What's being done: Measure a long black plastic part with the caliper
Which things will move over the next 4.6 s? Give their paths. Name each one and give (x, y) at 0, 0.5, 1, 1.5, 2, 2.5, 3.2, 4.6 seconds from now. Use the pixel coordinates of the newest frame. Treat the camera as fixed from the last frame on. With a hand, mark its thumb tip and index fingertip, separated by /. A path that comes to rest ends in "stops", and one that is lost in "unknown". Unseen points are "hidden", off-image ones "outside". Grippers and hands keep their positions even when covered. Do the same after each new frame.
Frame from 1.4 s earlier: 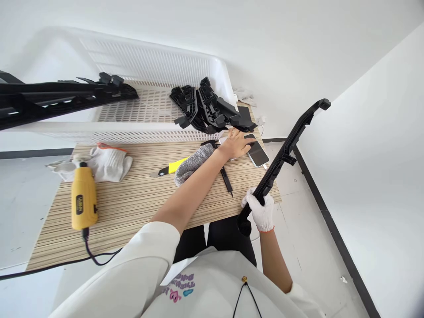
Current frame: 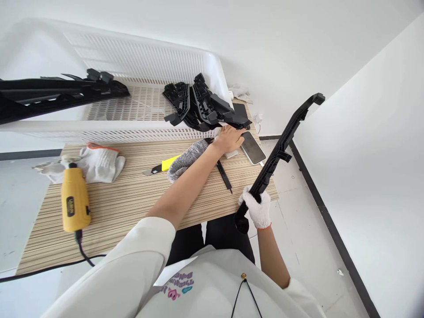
long black plastic part: (278, 152) (278, 152) (278, 152) (276, 151) (276, 151) (274, 153) outside (148, 174)
black caliper: (221, 169) (221, 169) (221, 169) (221, 169) (221, 169) (221, 169) (206, 179) (138, 107)
left hand: (241, 138)/(247, 128) (245, 142)/(253, 139) (244, 142)/(253, 135) (260, 146)/(257, 141) (260, 145)/(256, 139) (262, 145)/(259, 138) (127, 225)/(153, 222) (157, 217)/(169, 211)
right hand: (243, 191)/(244, 193) (243, 190)/(244, 194) (243, 191)/(243, 193) (242, 191)/(243, 193) (243, 191)/(243, 193) (243, 189)/(244, 192) (210, 182)/(215, 172) (180, 134)/(208, 129)

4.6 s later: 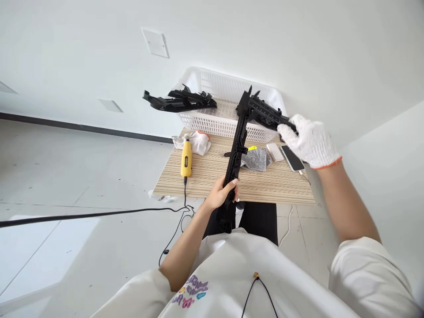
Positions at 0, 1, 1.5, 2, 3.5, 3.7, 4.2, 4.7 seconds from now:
long black plastic part: (237, 152) (246, 155) (244, 154) (240, 156) (241, 154) (240, 154) (237, 155) (236, 156)
black caliper: (264, 111) (273, 113) (273, 111) (269, 118) (270, 113) (268, 112) (263, 120) (249, 140)
right hand: (279, 127)/(285, 130) (278, 125)/(303, 128) (288, 123)/(302, 127) (287, 126)/(294, 119) (282, 121)/(296, 125) (276, 122)/(295, 125) (268, 133)/(286, 134) (263, 147)/(274, 149)

